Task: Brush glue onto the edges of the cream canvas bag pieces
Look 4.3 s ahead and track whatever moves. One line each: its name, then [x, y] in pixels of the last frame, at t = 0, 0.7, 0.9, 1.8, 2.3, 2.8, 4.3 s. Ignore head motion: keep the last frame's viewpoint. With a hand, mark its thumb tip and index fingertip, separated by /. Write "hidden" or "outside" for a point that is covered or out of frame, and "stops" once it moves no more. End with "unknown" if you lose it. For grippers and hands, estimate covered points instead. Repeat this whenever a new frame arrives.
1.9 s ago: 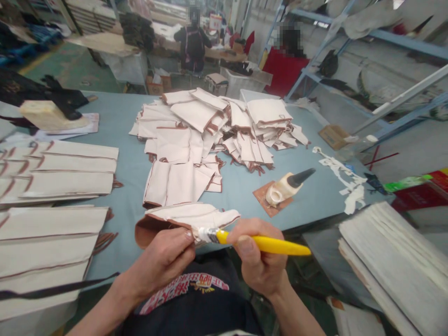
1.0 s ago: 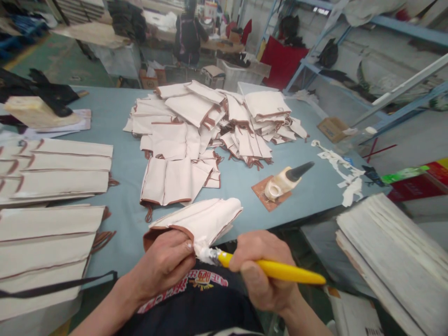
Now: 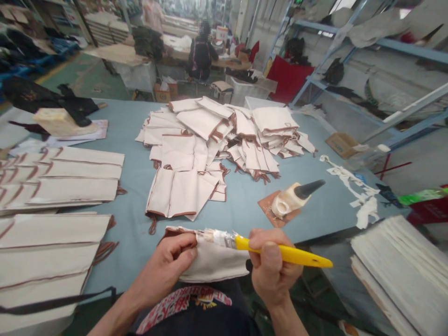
yellow-handled glue brush: [265, 248] [238, 207] [226, 200] [277, 216] [274, 232] [258, 242] [264, 251]
cream canvas bag piece with brown trim: [209, 254] [194, 236] [207, 245] [218, 243] [223, 248] [207, 240] [202, 237]
left hand: [198, 248]/[195, 265] [198, 268]/[195, 290] [209, 281]/[210, 303] [207, 233]/[196, 246] [209, 234]/[207, 251] [206, 236]/[203, 254] [193, 251]/[208, 258]
right hand: [253, 240]/[239, 248] [233, 203]/[224, 200] [223, 199]/[214, 197] [279, 210]/[259, 216] [256, 225]/[241, 227] [251, 233]/[240, 235] [257, 243]/[240, 253]

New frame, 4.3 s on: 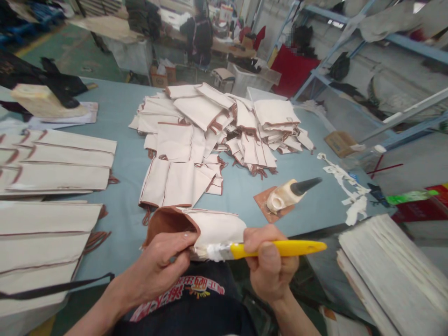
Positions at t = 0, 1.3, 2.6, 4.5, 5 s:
yellow-handled glue brush: [259, 249] [260, 226] [230, 214] [246, 234] [241, 213]
cream canvas bag piece with brown trim: [196, 231] [195, 229] [197, 246] [198, 238] [199, 231]
left hand: [186, 246]/[201, 253] [194, 238]/[211, 233] [192, 270]/[221, 252] [201, 232]/[203, 243] [204, 229]/[208, 234]
right hand: [253, 242]/[235, 250] [243, 222]/[229, 222] [230, 213]/[220, 211] [242, 225]/[229, 226] [239, 210]/[227, 213]

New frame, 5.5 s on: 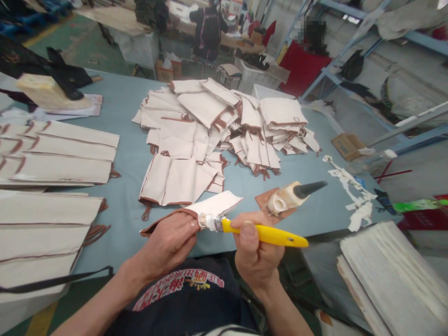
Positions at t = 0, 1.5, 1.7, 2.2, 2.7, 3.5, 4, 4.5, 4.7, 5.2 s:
yellow-handled glue brush: [252, 231] [248, 202] [241, 200] [242, 209] [246, 204] [243, 195] [234, 206] [234, 208] [256, 207] [243, 219]
cream canvas bag piece with brown trim: [196, 215] [200, 202] [199, 202] [195, 199] [193, 200] [200, 209] [192, 212] [194, 217] [201, 216] [189, 214]
left hand: [193, 228]/[203, 237] [199, 219]/[211, 225] [200, 219]/[211, 225] [192, 211]/[200, 221] [193, 210]/[206, 212] [200, 204]/[209, 204] [200, 206]/[208, 204] [196, 211]/[204, 205] [192, 216]/[201, 218] [183, 224]/[195, 233]
right hand: [240, 224]/[228, 226] [246, 190]/[236, 206] [234, 195]/[226, 212] [241, 201]/[229, 210] [251, 197]/[238, 206] [240, 191]/[229, 197] [231, 204]/[220, 204] [224, 208]/[214, 208] [250, 206]/[236, 206] [234, 222]/[222, 224]

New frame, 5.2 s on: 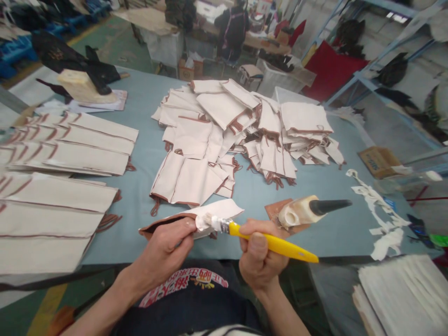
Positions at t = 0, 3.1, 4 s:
yellow-handled glue brush: [255, 237] hidden [212, 217]
cream canvas bag piece with brown trim: [197, 220] [19, 244] [53, 220]
left hand: [190, 230]/[201, 241] [27, 198]/[34, 199] [79, 189]/[81, 186]

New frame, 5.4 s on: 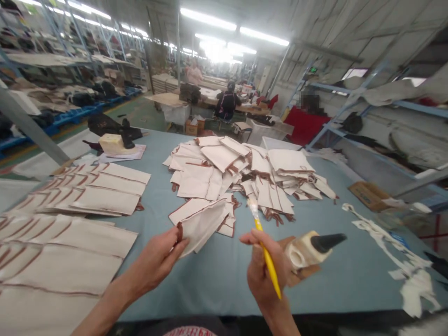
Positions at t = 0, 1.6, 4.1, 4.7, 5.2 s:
yellow-handled glue brush: [264, 245] [269, 248] [318, 276] [313, 268] [309, 281]
cream canvas bag piece with brown trim: [202, 225] [228, 283] [225, 257] stops
left hand: [186, 240]/[183, 251] [223, 304]/[217, 327] [226, 248]/[225, 249] unknown
right hand: [257, 246]/[250, 236] [267, 247]/[260, 241] [316, 269]/[315, 273] [312, 268]/[307, 265] [312, 285]/[300, 272]

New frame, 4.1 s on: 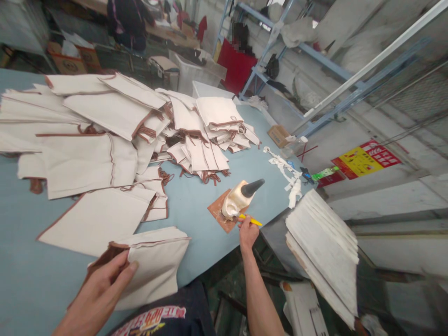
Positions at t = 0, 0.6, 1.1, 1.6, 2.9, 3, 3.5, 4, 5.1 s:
yellow-handled glue brush: [245, 218] [241, 216] [239, 229] [237, 228] [225, 231] [198, 248] [112, 290] [101, 314] outside
cream canvas bag piece with brown trim: [143, 268] [143, 269] [143, 270] [140, 271] [133, 279] [125, 282] [94, 335] outside [83, 330]
right hand: [244, 214]/[243, 216] [240, 218]/[237, 215] [240, 232]/[232, 225] [238, 231]/[230, 225] [230, 222]/[224, 227] [202, 236]/[197, 242] [116, 295]/[116, 287] [109, 304]/[108, 298] outside/[81, 334]

